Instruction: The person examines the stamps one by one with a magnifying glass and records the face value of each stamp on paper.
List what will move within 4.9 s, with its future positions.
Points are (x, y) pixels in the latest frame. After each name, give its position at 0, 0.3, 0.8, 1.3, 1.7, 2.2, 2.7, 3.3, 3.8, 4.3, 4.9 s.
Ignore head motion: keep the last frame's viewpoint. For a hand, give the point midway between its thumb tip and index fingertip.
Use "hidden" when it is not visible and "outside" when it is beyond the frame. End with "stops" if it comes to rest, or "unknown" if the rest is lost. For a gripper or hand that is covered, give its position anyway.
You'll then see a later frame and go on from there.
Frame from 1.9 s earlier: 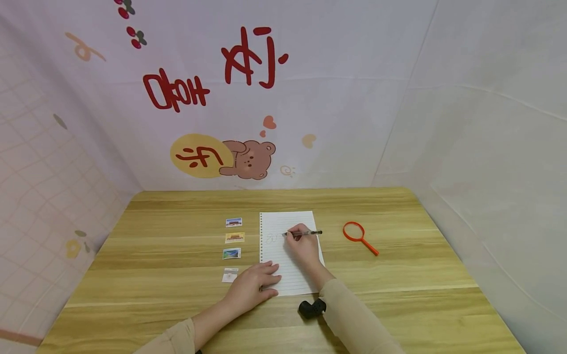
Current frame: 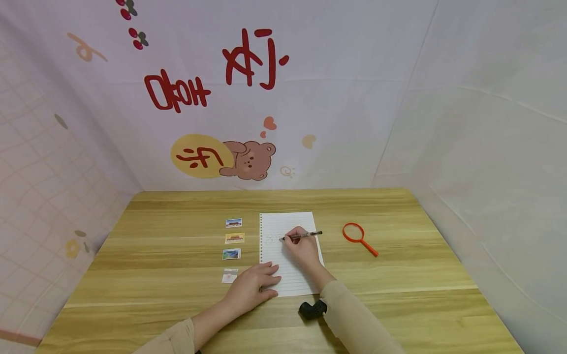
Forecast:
black pen: (302, 235) (300, 237) (314, 233) (356, 235) (387, 240) (394, 248) (402, 253) (398, 248) (398, 251) (398, 252) (387, 241)
right hand: (287, 239) (285, 241) (295, 232) (336, 232) (365, 233) (384, 232) (393, 232) (392, 235) (392, 239) (391, 239) (390, 235)

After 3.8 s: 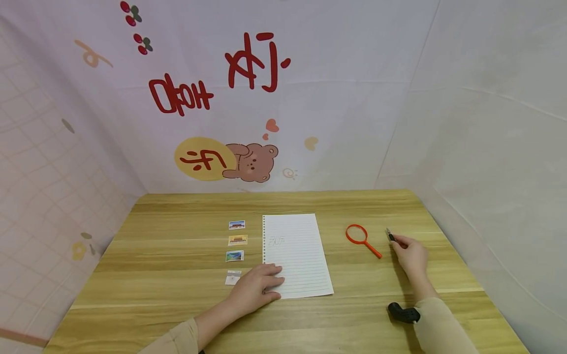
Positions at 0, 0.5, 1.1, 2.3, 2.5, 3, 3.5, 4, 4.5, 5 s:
black pen: (400, 252) (399, 253) (386, 245) stops
left hand: (282, 290) (282, 290) (282, 289) (239, 257) (235, 257) (231, 258) stops
right hand: (395, 240) (395, 241) (393, 236) (374, 242) (373, 242) (372, 244) (371, 245) stops

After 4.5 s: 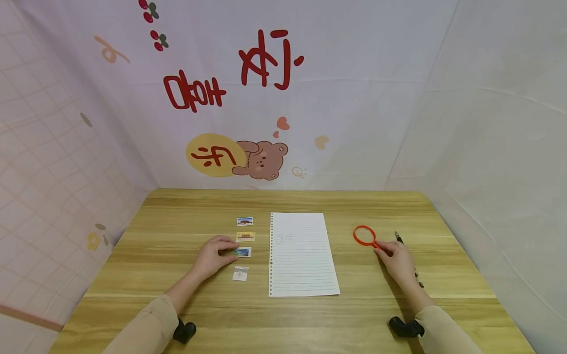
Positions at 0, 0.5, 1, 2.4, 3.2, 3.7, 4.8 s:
orange-red magnifying glass: (371, 242) (369, 241) (326, 238) (259, 252) stops
right hand: (378, 248) (376, 247) (333, 244) (264, 255) stops

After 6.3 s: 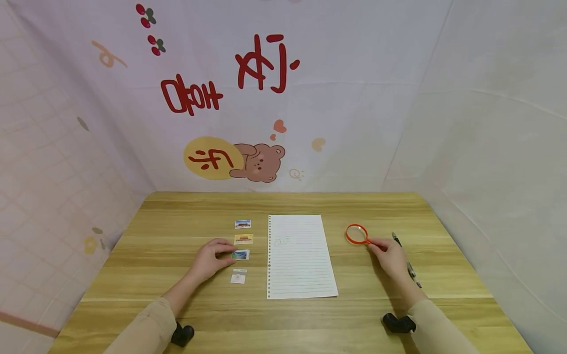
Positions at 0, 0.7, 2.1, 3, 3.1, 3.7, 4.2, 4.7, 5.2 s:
black pen: (408, 262) (408, 262) (407, 261) (407, 261) (408, 261) (410, 258) (391, 253) (377, 256) (361, 250)
left hand: (236, 256) (236, 256) (236, 256) (247, 247) (254, 249) (287, 271) stops
right hand: (371, 243) (373, 246) (403, 246) (403, 248) (404, 248) (405, 244) (385, 239) (371, 239) (355, 234)

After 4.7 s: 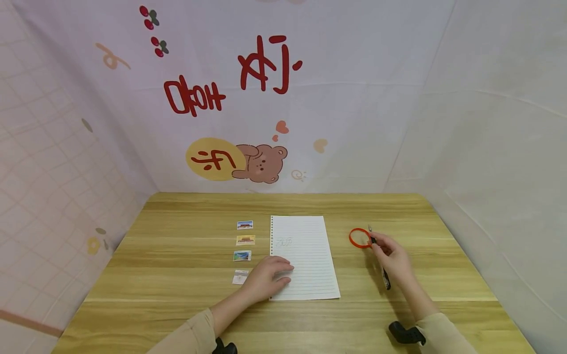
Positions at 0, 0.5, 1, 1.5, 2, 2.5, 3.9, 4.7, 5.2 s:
black pen: (380, 258) (364, 252) (352, 238) (331, 236) (323, 234) (321, 236) (328, 236) (332, 237) (334, 236)
right hand: (373, 241) (357, 235) (334, 230) (313, 231) (304, 233) (302, 237) (311, 238) (314, 242) (316, 238)

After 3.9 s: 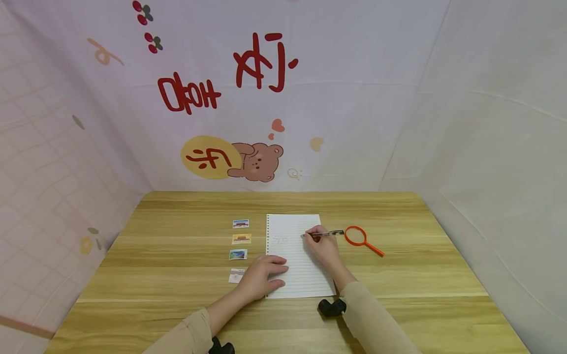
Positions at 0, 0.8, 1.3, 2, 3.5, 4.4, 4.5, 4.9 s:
black pen: (323, 234) (328, 235) (330, 234) (327, 235) (334, 236) (336, 235) (335, 235) (340, 236)
right hand: (307, 236) (310, 241) (312, 236) (311, 238) (317, 241) (320, 237) stops

